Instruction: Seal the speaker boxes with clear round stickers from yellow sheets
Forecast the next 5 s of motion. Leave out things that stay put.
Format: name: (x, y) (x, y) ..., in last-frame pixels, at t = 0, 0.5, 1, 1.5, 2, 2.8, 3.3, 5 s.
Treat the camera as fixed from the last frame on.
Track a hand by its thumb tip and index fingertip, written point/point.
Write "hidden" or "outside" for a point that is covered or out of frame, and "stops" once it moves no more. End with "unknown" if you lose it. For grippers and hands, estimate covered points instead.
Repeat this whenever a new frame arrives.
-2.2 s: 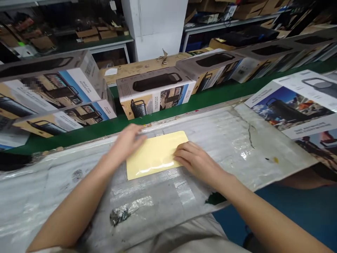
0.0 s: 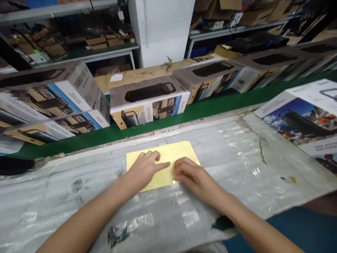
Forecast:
printed speaker box: (149, 100) (148, 102) (146, 104) (143, 104) (140, 106) (130, 112) (130, 112) (114, 114)
clear round sticker: (174, 173) (174, 127) (134, 82) hidden hidden hidden hidden hidden
clear round sticker: hidden hidden hidden hidden hidden hidden (158, 177) (151, 94)
right hand: (178, 175)/(179, 180) (175, 119)/(175, 119) (134, 82)/(134, 77) (137, 86)/(132, 82) (160, 108)/(158, 104) (162, 177)/(160, 183) (163, 177)/(154, 177) (145, 95)/(152, 88)

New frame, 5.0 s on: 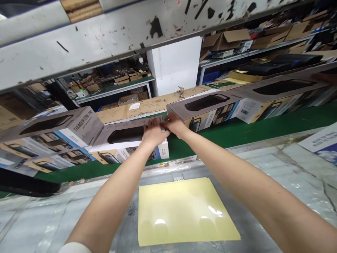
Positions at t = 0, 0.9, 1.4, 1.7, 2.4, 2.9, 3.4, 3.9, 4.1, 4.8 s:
printed speaker box: (131, 142) (126, 144) (116, 146) stops
printed speaker box: (203, 110) (203, 110) (203, 110) (203, 110) (203, 110) (193, 111) (195, 122) (191, 123) (190, 124) (189, 125)
clear round sticker: hidden hidden hidden hidden (204, 210) (223, 150) (205, 124) hidden hidden hidden
left hand: (168, 130)/(160, 120) (164, 135)/(162, 140) (160, 202)/(165, 203) (159, 199)/(165, 203) (177, 191)/(177, 199) (190, 121)/(192, 112) (192, 132)/(188, 125) (189, 132)/(185, 125) (188, 133)/(184, 126) (165, 178)/(173, 180)
right hand: (159, 126)/(165, 119) (166, 168)/(168, 169) (161, 227)/(160, 238) (159, 229)/(160, 239) (203, 208)/(205, 209) (227, 154)/(220, 148) (207, 126)/(204, 124) (199, 128)/(193, 118) (193, 129)/(191, 116) (152, 233)/(154, 235)

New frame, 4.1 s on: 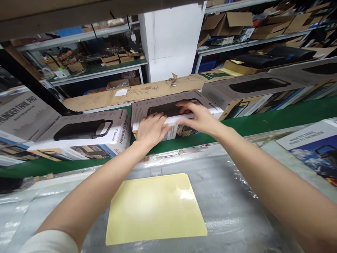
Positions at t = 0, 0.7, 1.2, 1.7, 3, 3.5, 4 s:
printed speaker box: (175, 116) (174, 117) (174, 117) (174, 117) (162, 121) (164, 120) (159, 121)
clear round sticker: hidden hidden hidden (103, 247) (129, 187) (107, 118) (98, 118)
left hand: (169, 127)/(166, 119) (135, 178)/(144, 180) (113, 205)/(119, 212) (112, 207)/(118, 213) (104, 145)/(101, 136) (113, 123)/(114, 116) (106, 124)/(108, 118)
right hand: (175, 122)/(175, 107) (116, 236)/(118, 237) (109, 232)/(104, 244) (108, 233)/(102, 244) (123, 181)/(133, 172) (101, 119)/(109, 111) (96, 121)/(97, 114)

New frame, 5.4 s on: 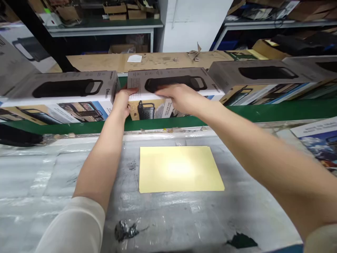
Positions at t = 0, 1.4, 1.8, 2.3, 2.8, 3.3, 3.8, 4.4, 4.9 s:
printed speaker box: (174, 93) (165, 93) (165, 93) (156, 96) (158, 99) (155, 99) (149, 96) (146, 96) (146, 96)
clear round sticker: hidden (206, 184) (243, 190) (200, 101) (146, 63) hidden hidden hidden hidden
left hand: (139, 89)/(136, 83) (193, 173)/(198, 172) (190, 177)/(194, 175) (148, 64)/(149, 68) (143, 70)/(145, 74) (140, 70)/(142, 73) (151, 71)/(139, 76) (207, 179)/(209, 173) (207, 179)/(210, 172)
right hand: (166, 96)/(153, 98) (213, 184)/(203, 185) (240, 189)/(246, 195) (199, 92)/(194, 89) (149, 67)/(148, 60) (154, 70)/(145, 64) (185, 91)/(180, 84) (226, 179)/(218, 182) (233, 184)/(219, 185)

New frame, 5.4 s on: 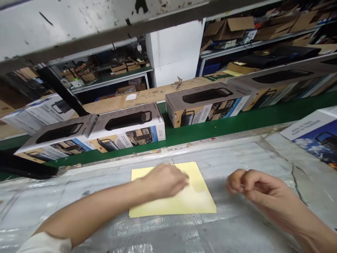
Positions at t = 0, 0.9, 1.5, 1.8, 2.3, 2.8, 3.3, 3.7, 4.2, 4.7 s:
printed speaker box: (127, 127) (119, 129) (117, 130) (117, 130) (109, 131) stops
printed speaker box: (205, 103) (205, 103) (205, 103) (205, 103) (205, 103) (205, 103) (205, 103) (205, 103) (186, 105) (185, 106)
clear round sticker: (232, 191) (153, 108) hidden hidden hidden hidden hidden hidden hidden hidden
clear round sticker: hidden hidden hidden hidden hidden hidden hidden (181, 168) (194, 113) (185, 107)
left hand: (183, 175)/(185, 174) (156, 115)/(150, 109) (146, 114)/(150, 109) (144, 116)/(151, 115) (147, 131)/(150, 135) (170, 175)/(173, 166) (169, 175)/(173, 164) (168, 173)/(174, 170) (185, 117)/(187, 104) (182, 114)/(184, 105)
right hand: (239, 188)/(246, 194) (149, 113)/(154, 106) (148, 110)/(148, 112) (147, 119)/(147, 121) (191, 173)/(187, 176) (177, 169)/(174, 172) (176, 168)/(171, 171) (181, 168)/(184, 173) (197, 118)/(197, 111) (187, 107)/(182, 102)

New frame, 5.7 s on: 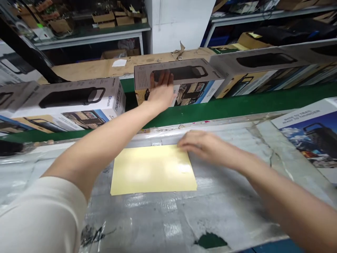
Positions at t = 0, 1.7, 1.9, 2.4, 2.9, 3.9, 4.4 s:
printed speaker box: (178, 83) (157, 79) (153, 80) (147, 80) (144, 81) (149, 83) (149, 83)
clear round sticker: hidden (141, 82) (114, 72) (110, 76) hidden hidden hidden
left hand: (175, 96)/(178, 79) (127, 75)/(121, 72) (126, 83)/(125, 77) (123, 84)/(120, 78) (119, 84)/(115, 80) (146, 85)/(141, 81) (176, 175)/(172, 168)
right hand: (183, 143)/(179, 145) (134, 72)/(144, 72) (113, 73)/(115, 66) (111, 77)/(108, 72) (120, 76)/(111, 79) (184, 162)/(180, 156) (178, 150)/(176, 154)

